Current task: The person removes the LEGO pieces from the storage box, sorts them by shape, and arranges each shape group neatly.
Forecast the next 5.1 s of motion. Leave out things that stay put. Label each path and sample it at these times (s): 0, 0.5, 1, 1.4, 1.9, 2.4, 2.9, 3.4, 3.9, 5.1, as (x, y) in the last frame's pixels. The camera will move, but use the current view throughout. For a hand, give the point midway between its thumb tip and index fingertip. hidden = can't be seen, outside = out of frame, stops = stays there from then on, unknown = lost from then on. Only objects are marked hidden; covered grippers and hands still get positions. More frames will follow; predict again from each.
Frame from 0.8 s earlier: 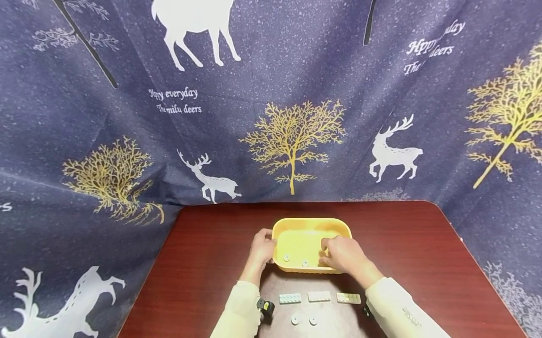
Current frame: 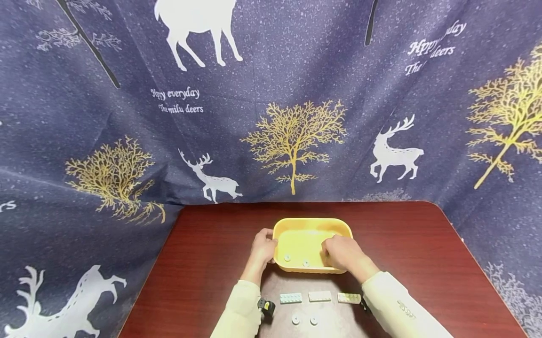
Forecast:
round mint-green LEGO piece: hidden (327, 255) (328, 253) (329, 252) (328, 256) (329, 268) (330, 286) (329, 299) (330, 311) (332, 318)
right hand: (330, 258) (328, 258) (328, 258) (326, 256) (323, 259) (325, 271) (326, 291) (326, 303) (327, 316) (331, 327)

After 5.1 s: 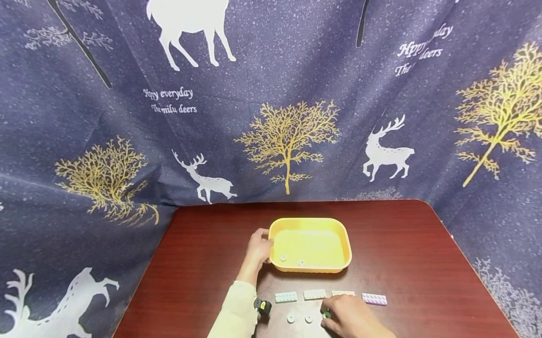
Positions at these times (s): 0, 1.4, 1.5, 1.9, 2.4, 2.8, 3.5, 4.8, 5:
right hand: (326, 324) (317, 312) (315, 305) (309, 280) (303, 262) (302, 256) (300, 256) (301, 263) (300, 264)

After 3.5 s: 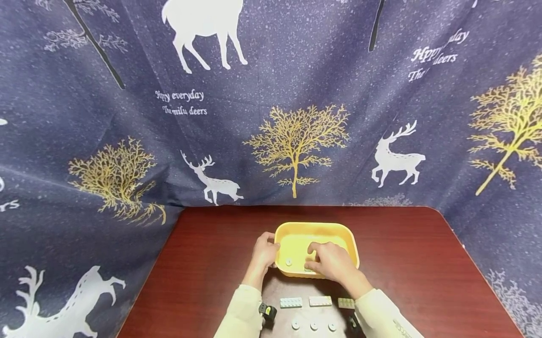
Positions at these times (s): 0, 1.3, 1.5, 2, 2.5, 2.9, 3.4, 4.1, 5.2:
round mint-green LEGO piece: (307, 268) (307, 268) (306, 267) (307, 262) (311, 259) (316, 256) (323, 255) (333, 262) (347, 294)
right hand: (306, 261) (308, 268) (306, 269) (307, 267) (312, 263) (316, 260) (323, 259) (333, 268) (347, 299)

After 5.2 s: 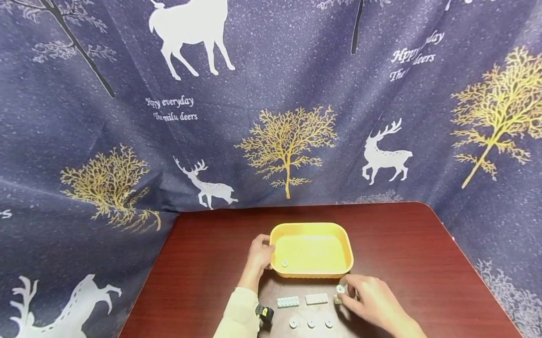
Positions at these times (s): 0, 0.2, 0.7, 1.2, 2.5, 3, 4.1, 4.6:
round mint-green LEGO piece: (340, 289) (343, 296) (348, 310) (348, 319) stops
right hand: (341, 295) (345, 303) (347, 318) (350, 327) (350, 327) (342, 312) (314, 282) (305, 271)

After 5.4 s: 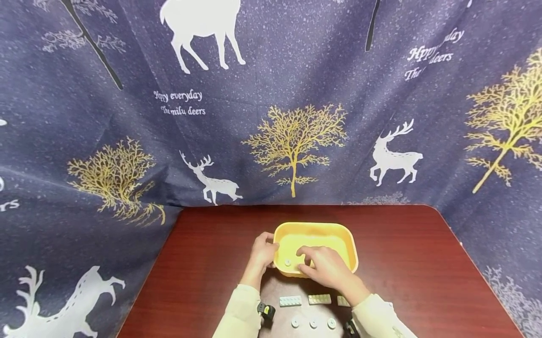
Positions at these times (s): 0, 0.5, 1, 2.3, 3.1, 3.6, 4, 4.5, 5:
round mint-green LEGO piece: (288, 262) (288, 262) (288, 262) (287, 262) (292, 257) (299, 254) (305, 254) (313, 254) (324, 257)
right hand: (297, 263) (292, 260) (289, 261) (286, 265) (291, 261) (295, 258) (302, 258) (311, 259) (319, 262)

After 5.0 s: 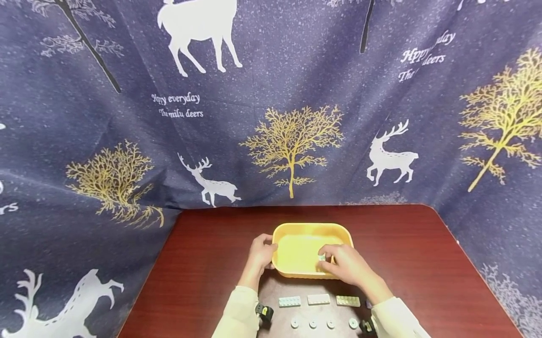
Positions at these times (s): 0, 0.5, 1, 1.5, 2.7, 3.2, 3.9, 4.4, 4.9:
round mint-green LEGO piece: (322, 257) (328, 258) (339, 263) (348, 272) (366, 302) (369, 310) (374, 320) stops
right hand: (317, 262) (325, 262) (337, 267) (345, 274) (362, 307) (366, 316) (371, 327) stops

